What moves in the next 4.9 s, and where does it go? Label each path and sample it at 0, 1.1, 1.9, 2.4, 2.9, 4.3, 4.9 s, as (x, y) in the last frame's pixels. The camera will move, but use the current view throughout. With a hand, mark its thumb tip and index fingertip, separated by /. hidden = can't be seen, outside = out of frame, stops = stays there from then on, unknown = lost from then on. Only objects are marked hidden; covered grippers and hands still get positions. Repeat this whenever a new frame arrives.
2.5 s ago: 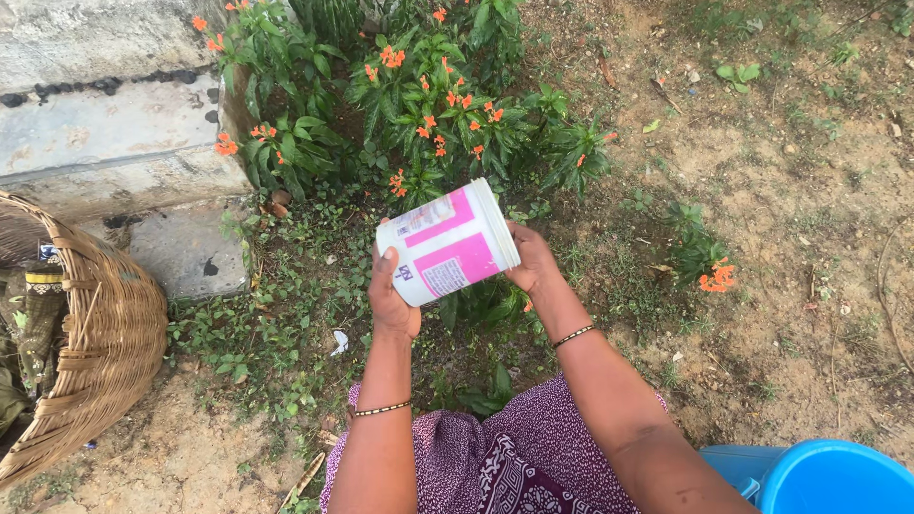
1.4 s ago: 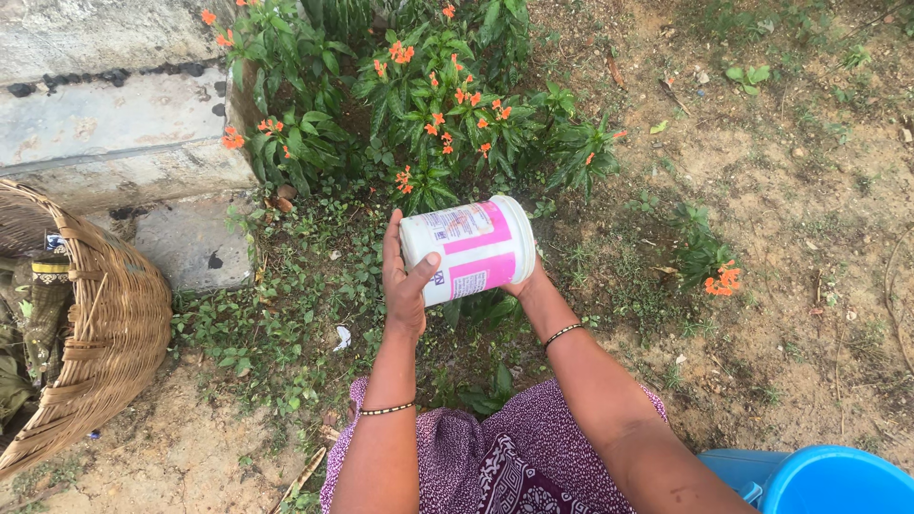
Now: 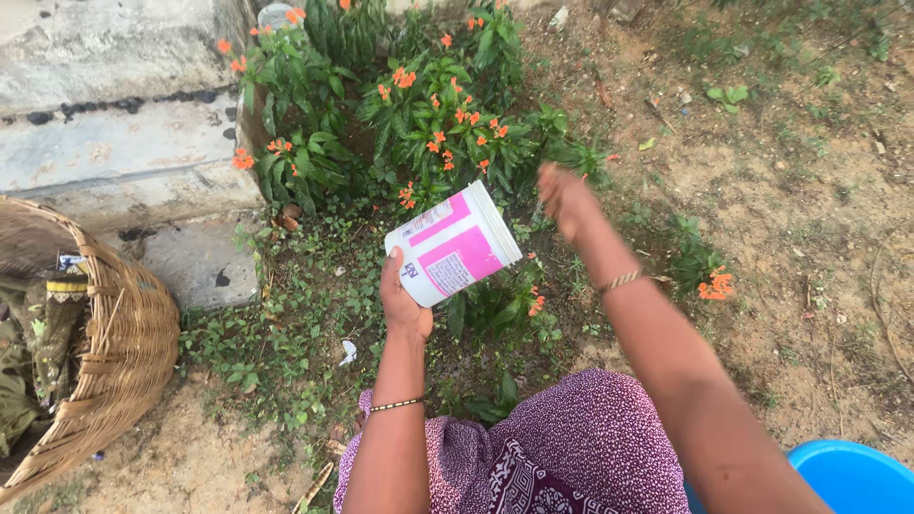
white and pink plastic tub: (451, 244) (766, 362) (800, 495) outside outside (826, 410) (473, 352)
left hand: (392, 251)/(409, 236) (469, 346)/(451, 296) (463, 383)/(445, 336) (468, 397)/(444, 350) (469, 406)/(445, 359) (457, 427)/(440, 368) (460, 427)/(417, 357)
right hand: (546, 171)/(540, 177) (768, 386)/(783, 372) (781, 502)/(779, 497) (708, 508)/(701, 503) (693, 500)/(690, 501) (817, 421)/(817, 402) (496, 356)/(494, 338)

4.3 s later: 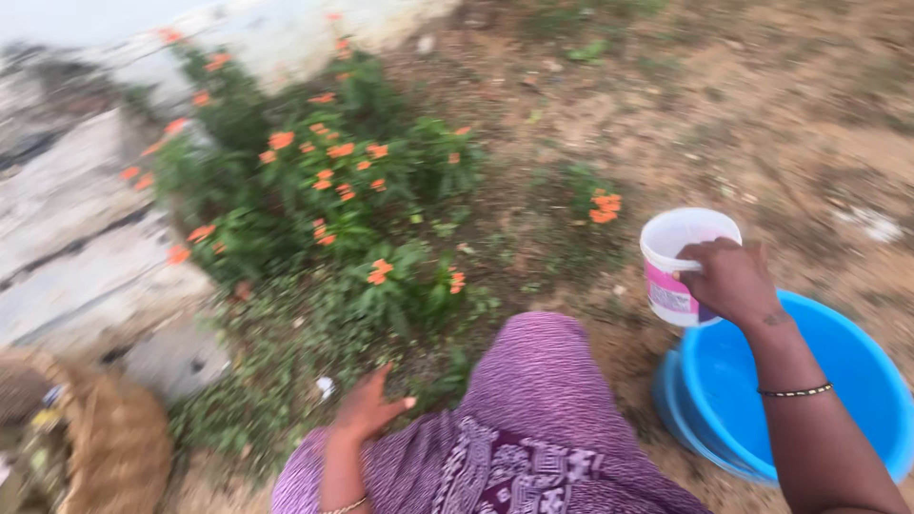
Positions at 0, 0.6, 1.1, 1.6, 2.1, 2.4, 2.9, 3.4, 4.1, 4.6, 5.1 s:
white and pink plastic tub: (685, 267) (387, 330) (392, 313) (385, 306) (373, 316) (366, 319) (301, 303) (322, 294) (327, 291) stops
left hand: (411, 403)/(388, 362) (407, 399)/(359, 356) (417, 377)/(360, 344) (342, 350)/(367, 333) (319, 370)/(361, 320) (310, 374)/(346, 322) (249, 354)/(270, 312) (274, 330)/(281, 299) (287, 315)/(281, 295) (293, 313)/(277, 294) (297, 313)/(277, 293)
right hand: (682, 279)/(678, 263) (407, 326)/(401, 313) (410, 316)/(406, 302) (405, 302)/(406, 287) (411, 302)/(409, 287) (405, 304)/(397, 282) (393, 269)/(380, 250) (397, 256)/(382, 262) (393, 246)/(382, 254) (391, 255)/(377, 261) (394, 257)/(380, 259)

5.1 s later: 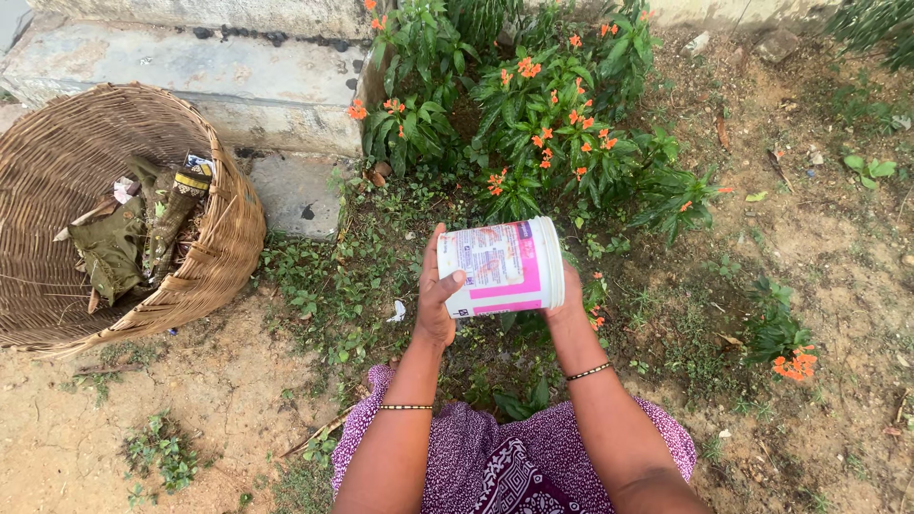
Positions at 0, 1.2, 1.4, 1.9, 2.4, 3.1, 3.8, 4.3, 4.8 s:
white and pink plastic tub: (500, 267) (345, 227) (370, 229) (456, 239) (457, 252) (462, 257) (474, 249) (402, 231) (390, 232)
left hand: (462, 277)/(441, 227) (293, 272)/(305, 232) (315, 268)/(328, 229) (398, 252)/(415, 227) (406, 264)/(407, 230) (417, 268)/(404, 229) (412, 258)/(436, 237) (343, 264)/(360, 229) (331, 268)/(350, 233)
right hand: (549, 253)/(534, 244) (502, 187)/(493, 183) (521, 251)/(510, 246) (538, 234)/(524, 226) (525, 233)/(511, 231) (520, 235)/(499, 234) (535, 242)/(521, 239) (526, 151)/(514, 153) (527, 202)/(514, 196)

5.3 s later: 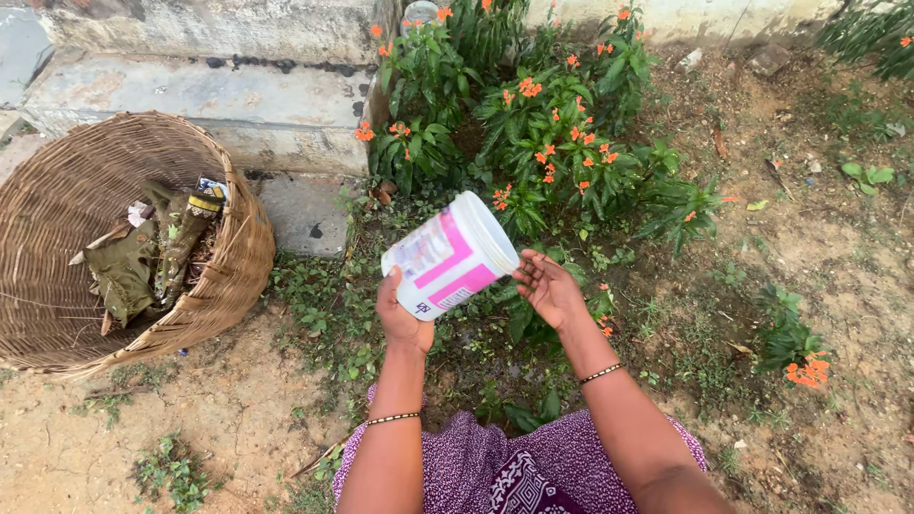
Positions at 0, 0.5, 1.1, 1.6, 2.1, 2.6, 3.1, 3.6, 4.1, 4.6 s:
white and pink plastic tub: (448, 257) (478, 267) (482, 272) (478, 271) (418, 241) (395, 245) (415, 250) (471, 267) (480, 270) (486, 274)
left hand: (394, 270)/(409, 248) (427, 272)/(431, 242) (440, 276)/(427, 241) (435, 276)/(421, 240) (359, 275)/(377, 239) (335, 280)/(352, 246) (356, 279)/(375, 247) (418, 278)/(422, 244) (432, 276)/(428, 243) (443, 279)/(430, 244)
right hand: (539, 259)/(526, 254) (540, 250)/(529, 252) (529, 261)/(510, 255) (527, 261)/(508, 257) (525, 290)/(511, 297) (530, 61)/(514, 44) (546, 268)/(526, 266) (551, 262)/(536, 265) (537, 261)/(519, 259) (535, 262)/(519, 257)

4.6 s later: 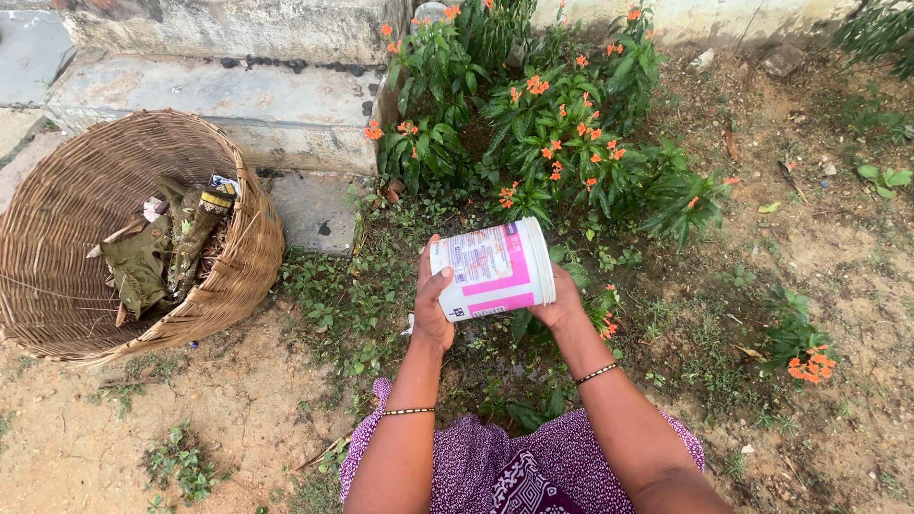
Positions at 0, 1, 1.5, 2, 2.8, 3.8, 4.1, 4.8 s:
white and pink plastic tub: (491, 268) (473, 252) (414, 240) (422, 238) (475, 255) (504, 264) stops
left hand: (448, 271)/(436, 238) (414, 265)/(436, 242) (354, 270)/(375, 236) (360, 268)/(383, 234) (414, 263)/(436, 244) (455, 264)/(457, 236) (462, 266)/(457, 235) (465, 273)/(446, 234)
right hand: (541, 260)/(525, 255) (546, 274)/(547, 279) (535, 74)/(527, 69) (544, 248)/(527, 243) (558, 253)/(548, 256) (561, 250)/(544, 250) (559, 254)/(541, 253) (548, 263)/(529, 258)

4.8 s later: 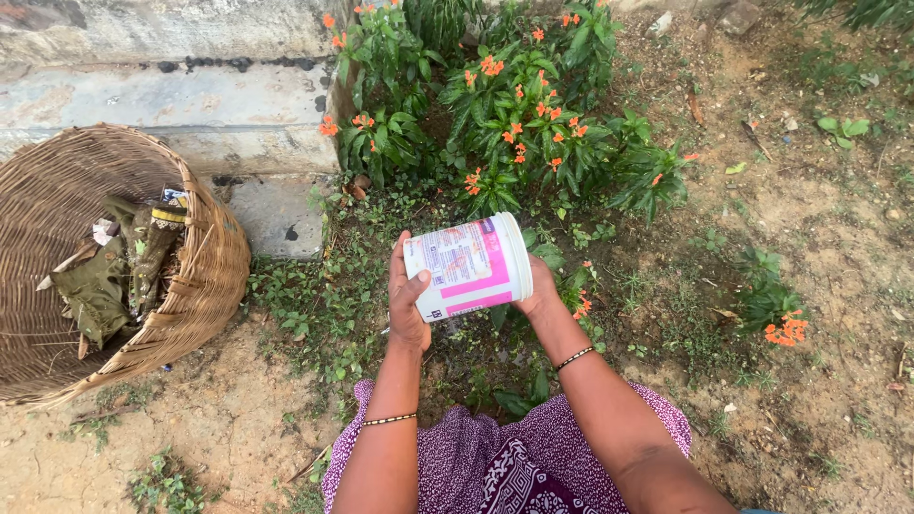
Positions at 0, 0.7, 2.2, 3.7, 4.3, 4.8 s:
white and pink plastic tub: (467, 266) (391, 238) (467, 253) (459, 241) (440, 238) (455, 243)
left hand: (425, 275)/(406, 234) (330, 274)/(348, 239) (414, 265)/(416, 235) (397, 259)/(418, 235) (382, 263)/(399, 237) (399, 261)/(412, 234)
right hand: (518, 250)/(498, 246) (475, 70)/(469, 63) (531, 235)/(518, 235) (524, 256)/(516, 253) (500, 147)/(479, 142) (550, 229)/(530, 230)

